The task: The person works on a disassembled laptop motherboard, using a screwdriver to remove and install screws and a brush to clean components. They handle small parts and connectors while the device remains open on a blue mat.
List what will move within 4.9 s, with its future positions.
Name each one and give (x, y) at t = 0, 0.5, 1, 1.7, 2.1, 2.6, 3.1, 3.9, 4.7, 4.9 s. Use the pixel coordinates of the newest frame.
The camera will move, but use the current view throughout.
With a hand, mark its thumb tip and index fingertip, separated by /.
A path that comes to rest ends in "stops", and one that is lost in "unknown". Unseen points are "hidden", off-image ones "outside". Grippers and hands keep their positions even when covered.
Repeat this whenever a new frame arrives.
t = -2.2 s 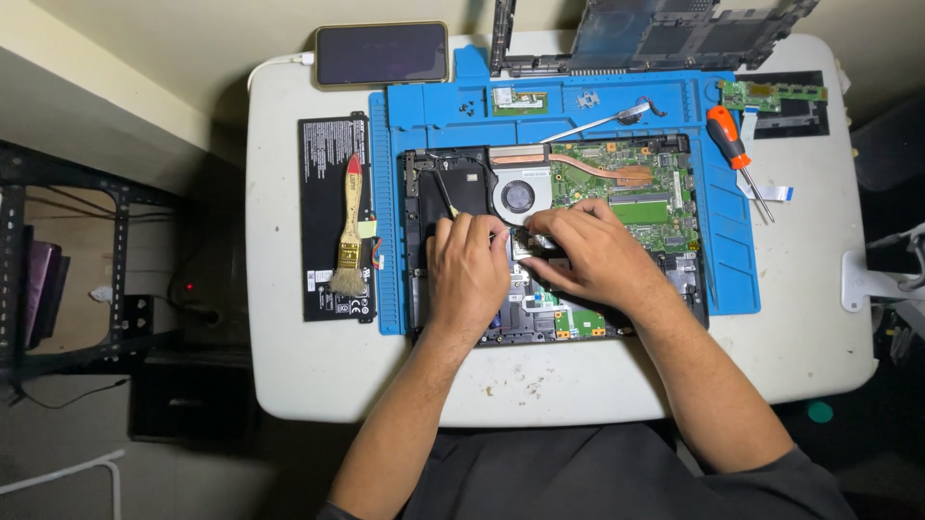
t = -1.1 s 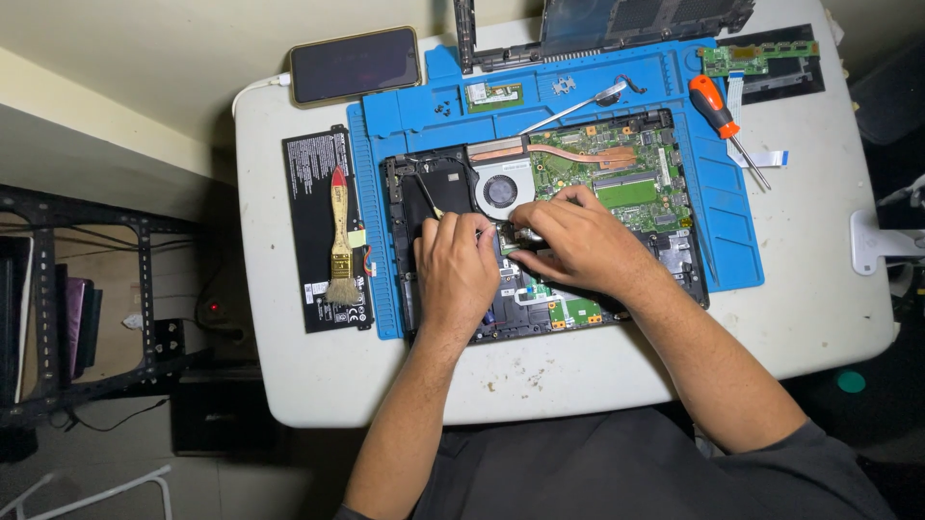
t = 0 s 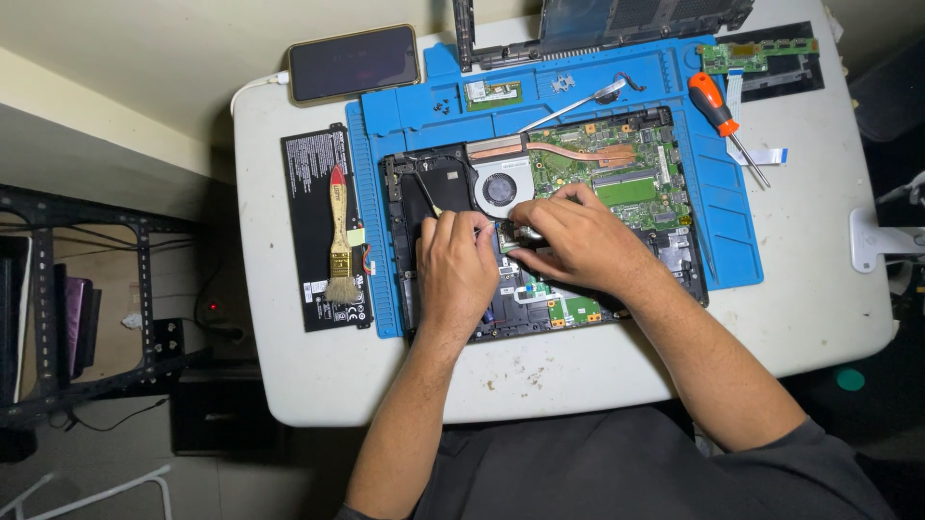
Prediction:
left hand: (490, 229)/(483, 231) (490, 231)/(485, 233) (490, 230)/(485, 232) (485, 226)/(487, 227) (486, 223)/(486, 225) (486, 227)/(486, 228) (476, 259)/(478, 245) (491, 269)/(483, 264) (478, 276)/(482, 273) (476, 279)/(484, 275)
right hand: (512, 250)/(517, 225) (511, 250)/(514, 227) (510, 251)/(510, 230) (509, 252)/(507, 228) (507, 253)/(501, 230) (508, 254)/(501, 227) (507, 253)/(502, 228) (533, 271)/(532, 256) (514, 306)/(510, 268) (514, 308)/(510, 269)

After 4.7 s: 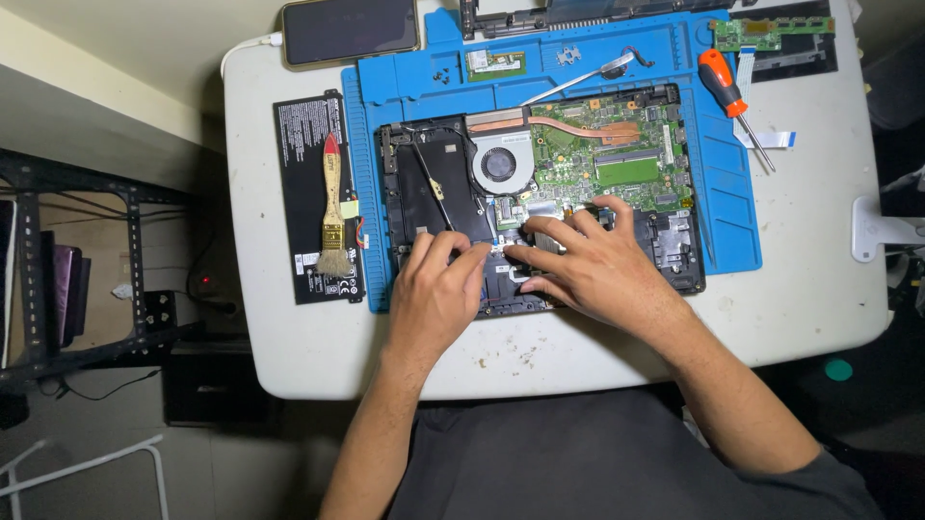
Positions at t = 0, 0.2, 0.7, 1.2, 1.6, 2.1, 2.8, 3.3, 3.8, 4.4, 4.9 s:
small silver metal bracket: (568, 56) (568, 56) (568, 56) (568, 56) (570, 52) hidden hidden hidden (496, 246) stops
left hand: (482, 257)/(487, 254) (480, 260)/(488, 256) (493, 268)/(496, 257) (505, 271)/(504, 253) (490, 274)/(486, 267) (463, 260)/(472, 260) (445, 255)/(465, 262) (445, 254)/(463, 261) (467, 255)/(484, 244) stops
right hand: (518, 289)/(516, 250) (518, 291)/(515, 252) (519, 290)/(518, 248) (559, 247)/(561, 208) (585, 54)/(581, 48) (587, 31)/(593, 31) (506, 251)/(509, 250) (510, 251)/(504, 248) (517, 247)/(517, 236) (515, 252)/(515, 240) (510, 264)/(503, 246)

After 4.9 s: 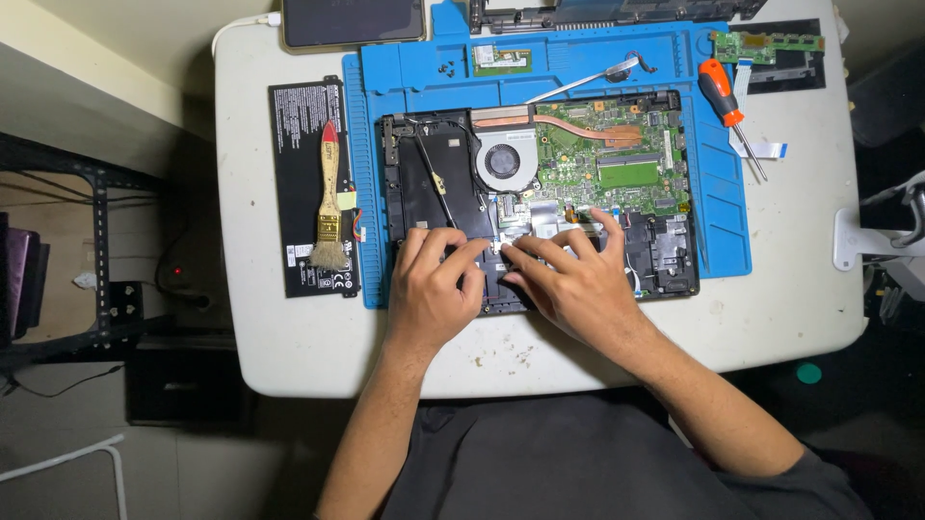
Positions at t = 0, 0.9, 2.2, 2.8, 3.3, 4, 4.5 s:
thin black precision screwdriver with blue cap: (449, 215) (449, 215) (449, 215) (410, 207) (473, 295) stops
left hand: (462, 255)/(486, 247) (464, 254)/(486, 247) (484, 245)/(454, 256) (405, 238)/(424, 254) (440, 318)/(446, 269) (431, 299)/(430, 298) (434, 302)/(436, 300)
right hand: (511, 267)/(505, 249) (505, 276)/(507, 249) (506, 278)/(505, 252) (533, 276)/(533, 245) (568, 255)/(547, 254) (550, 282)/(544, 281) (564, 285)/(557, 294)

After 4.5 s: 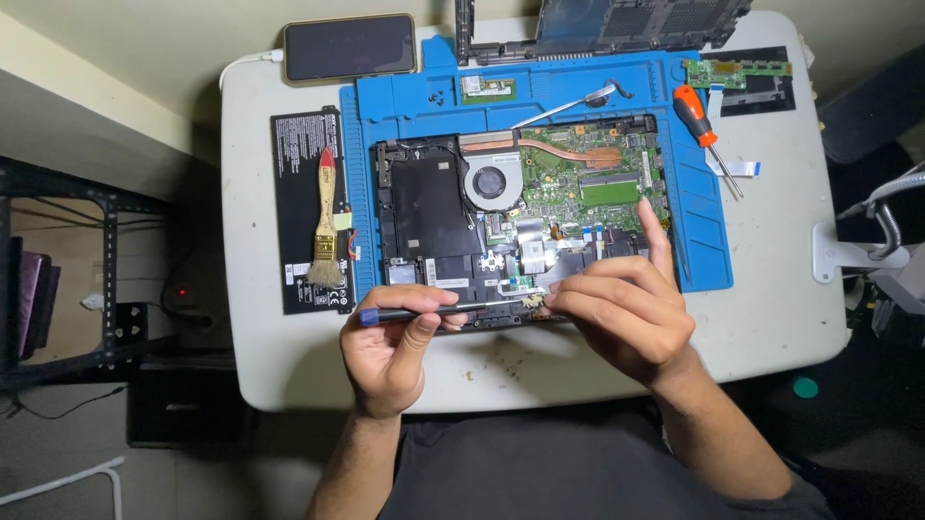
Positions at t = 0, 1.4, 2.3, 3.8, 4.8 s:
thin black precision screwdriver with blue cap: (462, 308) (451, 301) (435, 326) (438, 245) (469, 234)
left hand: (431, 314)/(433, 313) (403, 308)/(406, 305) (373, 342)/(371, 335) (437, 237)/(429, 243) (513, 218)/(518, 180)
right hand: (555, 297)/(548, 305) (567, 287)/(563, 292) (567, 292)/(563, 291) (501, 286)/(508, 281) (503, 289)/(510, 284)

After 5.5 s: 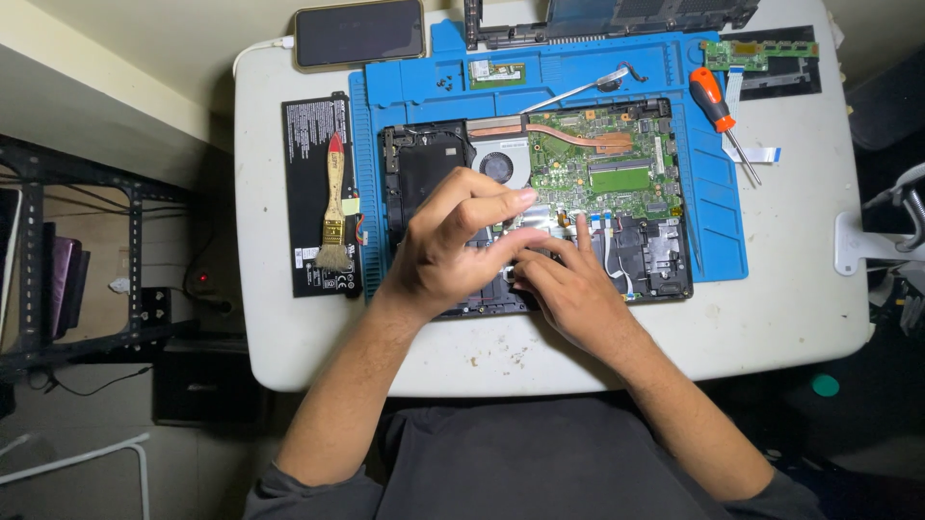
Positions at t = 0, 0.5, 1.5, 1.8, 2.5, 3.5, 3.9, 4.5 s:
thin black precision screwdriver with blue cap: (484, 222) (491, 220) (501, 220) hidden hidden (415, 287) (430, 285) (441, 297)
left hand: (536, 225)/(533, 190) (522, 213)/(529, 185) (522, 223)/(529, 194) (530, 213)/(535, 194) (524, 207)/(526, 184) (369, 294)/(259, 305) (393, 295)/(279, 304) (435, 314)/(346, 309)
right hand: (516, 283)/(521, 276) (541, 263)/(542, 274) (522, 220)/(563, 224) (494, 214)/(544, 211) (510, 215)/(553, 218) (533, 277)/(549, 267) (526, 273)/(541, 267) (522, 263)/(531, 261)

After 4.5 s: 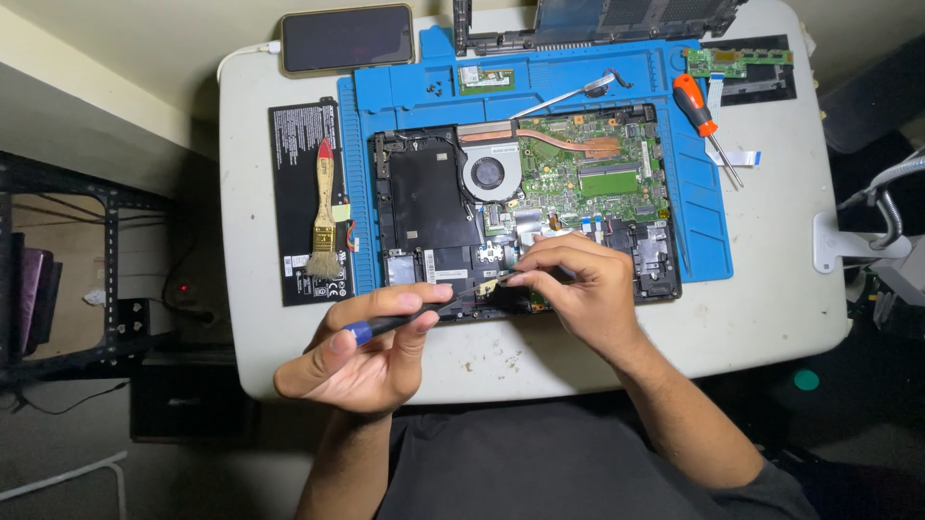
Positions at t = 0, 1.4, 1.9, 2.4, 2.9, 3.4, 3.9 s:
thin black precision screwdriver with blue cap: (431, 308) (473, 223) (510, 232) (522, 224) (514, 215) (515, 224) hidden
left hand: (425, 325)/(335, 323) (488, 221)/(479, 189) (515, 237)/(517, 209) (520, 237)/(524, 214) (504, 224)/(507, 201) (509, 227)/(512, 203) (508, 225)/(519, 200)
right hand: (511, 271)/(520, 268) (485, 243)/(493, 231) (486, 237)/(510, 231) (495, 230)/(516, 222) (490, 228)/(502, 217) (487, 230)/(511, 230) (494, 231)/(495, 241)

